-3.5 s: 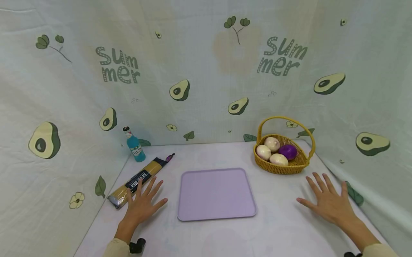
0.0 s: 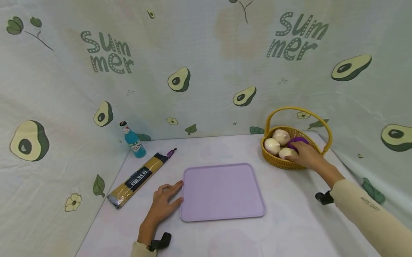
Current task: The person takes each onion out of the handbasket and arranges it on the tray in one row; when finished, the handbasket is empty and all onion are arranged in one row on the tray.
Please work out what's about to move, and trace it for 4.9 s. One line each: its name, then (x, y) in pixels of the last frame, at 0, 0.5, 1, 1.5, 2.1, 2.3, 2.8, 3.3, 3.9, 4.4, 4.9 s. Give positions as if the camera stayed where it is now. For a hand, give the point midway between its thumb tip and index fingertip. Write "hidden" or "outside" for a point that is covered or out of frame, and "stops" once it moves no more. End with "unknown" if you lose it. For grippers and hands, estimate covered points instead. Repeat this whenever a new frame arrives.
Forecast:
white onion: (288, 153) (287, 154) (288, 153) (292, 150) (291, 148) (291, 148) (290, 148) (288, 149) (285, 150) (282, 151) (277, 152)
right hand: (291, 152) (290, 153) (291, 152) (294, 148) (293, 147) (293, 147) (293, 148) (291, 149) (287, 149) (284, 150) (280, 152)

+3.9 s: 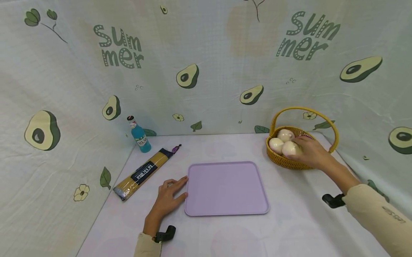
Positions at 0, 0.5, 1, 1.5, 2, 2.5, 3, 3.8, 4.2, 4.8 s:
white onion: (291, 149) (288, 150) (283, 151) (279, 152) (275, 153) (271, 155) (266, 157) (257, 159) (251, 160) (244, 162)
right hand: (293, 149) (290, 149) (286, 151) (282, 152) (278, 153) (272, 155) (268, 156) (259, 160) (253, 160) (245, 163)

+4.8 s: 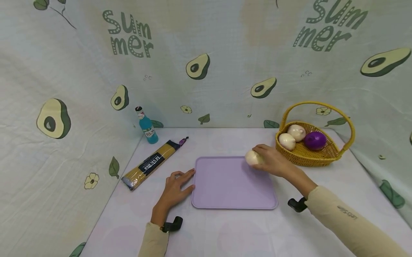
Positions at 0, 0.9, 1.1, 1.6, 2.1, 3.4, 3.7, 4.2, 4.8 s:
white onion: (254, 158) (242, 160) (239, 159) (233, 160) (226, 161) (213, 163) (211, 163) (207, 162) (202, 162)
right hand: (255, 159) (243, 161) (240, 161) (233, 162) (227, 162) (212, 165) (210, 165) (207, 163) (201, 162)

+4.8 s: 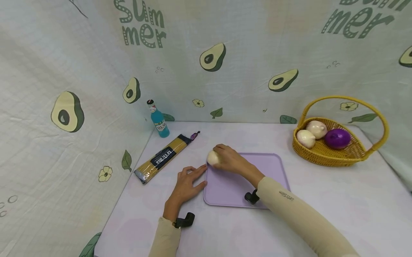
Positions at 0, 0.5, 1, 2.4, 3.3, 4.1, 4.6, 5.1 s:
right hand: (214, 158) (212, 156) (213, 154) (255, 149) (275, 146) (290, 143) (299, 139) (307, 136)

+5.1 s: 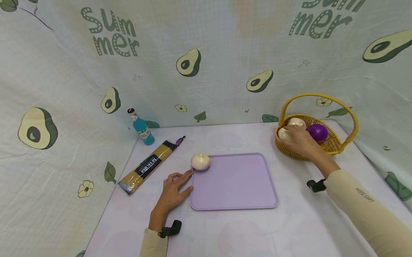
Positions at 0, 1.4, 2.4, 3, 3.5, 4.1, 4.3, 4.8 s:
white onion: (286, 135) (287, 135) (289, 133) (290, 133) (286, 134) (278, 136) (275, 138) (266, 142)
right hand: (286, 134) (290, 134) (292, 134) (293, 133) (289, 133) (282, 136) (279, 139) (270, 144)

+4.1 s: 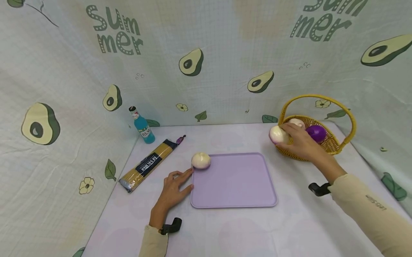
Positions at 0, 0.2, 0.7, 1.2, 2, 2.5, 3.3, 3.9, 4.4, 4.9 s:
white onion: (279, 136) (275, 137) (267, 142) (261, 145) (252, 149) (247, 151) (238, 154) (235, 155) (231, 157) (228, 158)
right hand: (282, 136) (279, 139) (270, 144) (264, 147) (255, 151) (249, 153) (239, 158) (236, 159) (232, 160) (229, 160)

